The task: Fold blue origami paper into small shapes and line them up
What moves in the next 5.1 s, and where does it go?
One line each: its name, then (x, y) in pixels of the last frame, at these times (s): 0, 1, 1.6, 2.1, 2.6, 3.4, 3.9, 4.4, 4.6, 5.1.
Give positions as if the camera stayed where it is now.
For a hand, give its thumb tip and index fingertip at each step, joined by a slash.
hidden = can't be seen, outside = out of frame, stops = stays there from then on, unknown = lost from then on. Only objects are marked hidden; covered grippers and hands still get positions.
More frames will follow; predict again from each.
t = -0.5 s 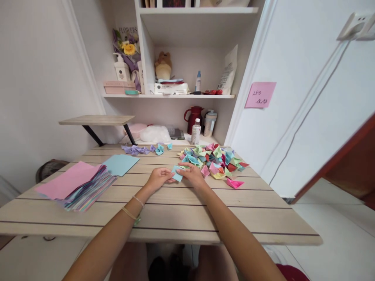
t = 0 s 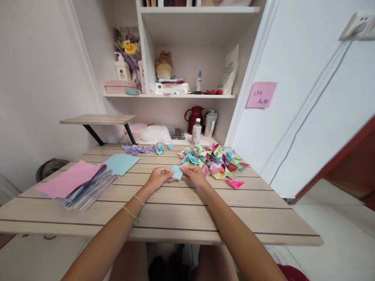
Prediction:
left hand: (174, 174)/(173, 175) (171, 171)/(171, 169) (174, 174)/(173, 164) (170, 168)/(169, 166) (171, 170)/(170, 169) (176, 176)/(177, 174) (174, 172)/(176, 178) (175, 173)/(173, 173) (175, 174)/(172, 170) (173, 171)/(171, 166)
right hand: (182, 168)/(180, 170) (176, 172)/(179, 175) (178, 172)/(174, 168) (178, 173)/(177, 164) (180, 171)/(179, 168) (177, 174)/(177, 175) (176, 173)/(176, 175) (175, 176)/(176, 172) (177, 173)/(177, 168) (177, 173)/(177, 164)

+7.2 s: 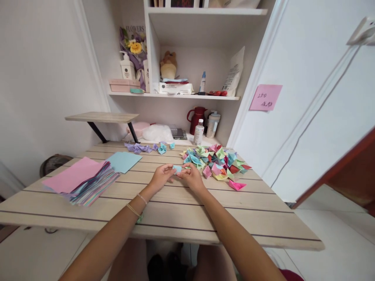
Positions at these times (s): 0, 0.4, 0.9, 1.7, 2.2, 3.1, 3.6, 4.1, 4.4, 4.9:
right hand: (179, 174)/(182, 168) (180, 173)/(178, 169) (180, 173)/(178, 173) stops

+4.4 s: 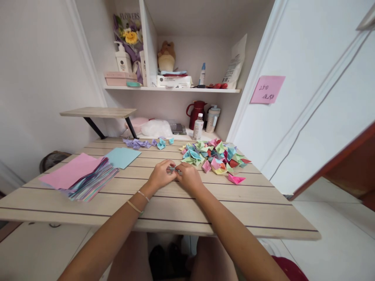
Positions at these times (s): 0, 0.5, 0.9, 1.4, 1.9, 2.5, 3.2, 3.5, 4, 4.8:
left hand: (174, 172)/(176, 169) (177, 171)/(175, 164) (176, 169)/(173, 161) (175, 171)/(174, 162) (174, 169)/(172, 159) (174, 168)/(171, 157) (168, 158)/(177, 163) (172, 162)/(176, 162) (178, 171)/(177, 164) (175, 166)/(174, 164)
right hand: (176, 172)/(176, 172) (179, 171)/(176, 170) (179, 170)/(176, 169) (178, 173)/(177, 173) (178, 171)/(176, 166) (177, 170)/(177, 172) (177, 170)/(176, 171) (180, 169)/(178, 170) (179, 168)/(177, 168) (174, 169)/(178, 160)

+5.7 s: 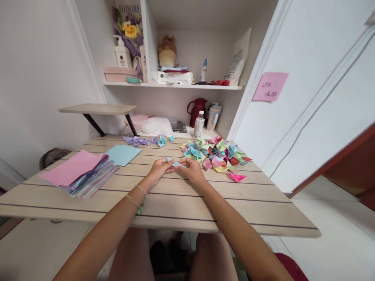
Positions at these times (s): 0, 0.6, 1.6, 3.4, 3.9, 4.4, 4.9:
small folded blue origami boat: (174, 162) (172, 159) (170, 156) hidden (159, 149) stops
light blue paper sheet: (124, 155) (124, 155) (124, 155) (162, 147) (174, 162) (170, 154) (179, 168)
left hand: (175, 163)/(175, 165) (166, 155)/(171, 156) (165, 157)/(164, 155) (150, 145)/(152, 145) (161, 161)/(161, 159) (171, 156)/(169, 153) (177, 165)/(175, 163)
right hand: (176, 168)/(178, 165) (182, 163)/(180, 163) (180, 168)/(180, 160) (179, 162)/(179, 156) (189, 161)/(185, 158) (181, 166)/(177, 160) (181, 165)/(182, 160)

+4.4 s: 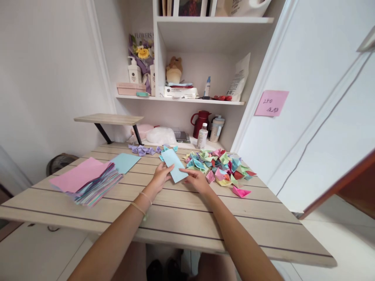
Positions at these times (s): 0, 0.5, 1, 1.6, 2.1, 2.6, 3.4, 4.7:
light blue paper sheet: (175, 165) (183, 180) (185, 179) (185, 179) (185, 180) (186, 180) (186, 179) (189, 183)
left hand: (175, 167)/(173, 163) (180, 176)/(179, 174) (180, 177)/(178, 175) (181, 177)/(179, 176) (181, 176)/(179, 177) (181, 175)/(180, 176) (183, 179)/(180, 180) (186, 183)/(183, 181)

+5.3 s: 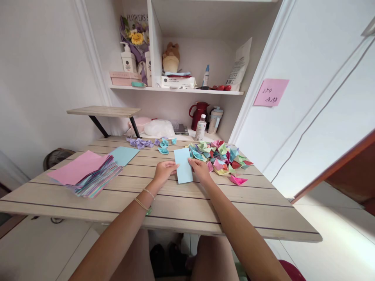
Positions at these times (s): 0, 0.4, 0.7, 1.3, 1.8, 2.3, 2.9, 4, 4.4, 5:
light blue paper sheet: (183, 165) (181, 162) (180, 160) (180, 161) (179, 162) (184, 158) (186, 159) (188, 160) (188, 158) (187, 156)
left hand: (181, 167)/(177, 165) (178, 163)/(175, 162) (177, 162)/(174, 161) (176, 162)/(174, 161) (173, 162)/(173, 162) (179, 164)/(179, 164) (183, 171)/(180, 167) (184, 173)/(183, 170) (183, 171)/(183, 169) (181, 168)/(180, 167)
right hand: (189, 161)/(188, 167) (189, 160)/(190, 168) (189, 160)/(188, 164) (188, 161)/(186, 163) (185, 169)/(180, 166) (187, 164)/(189, 164) (184, 165)/(192, 156) (185, 165)/(191, 159) (186, 164)/(187, 163) (193, 156)/(189, 161)

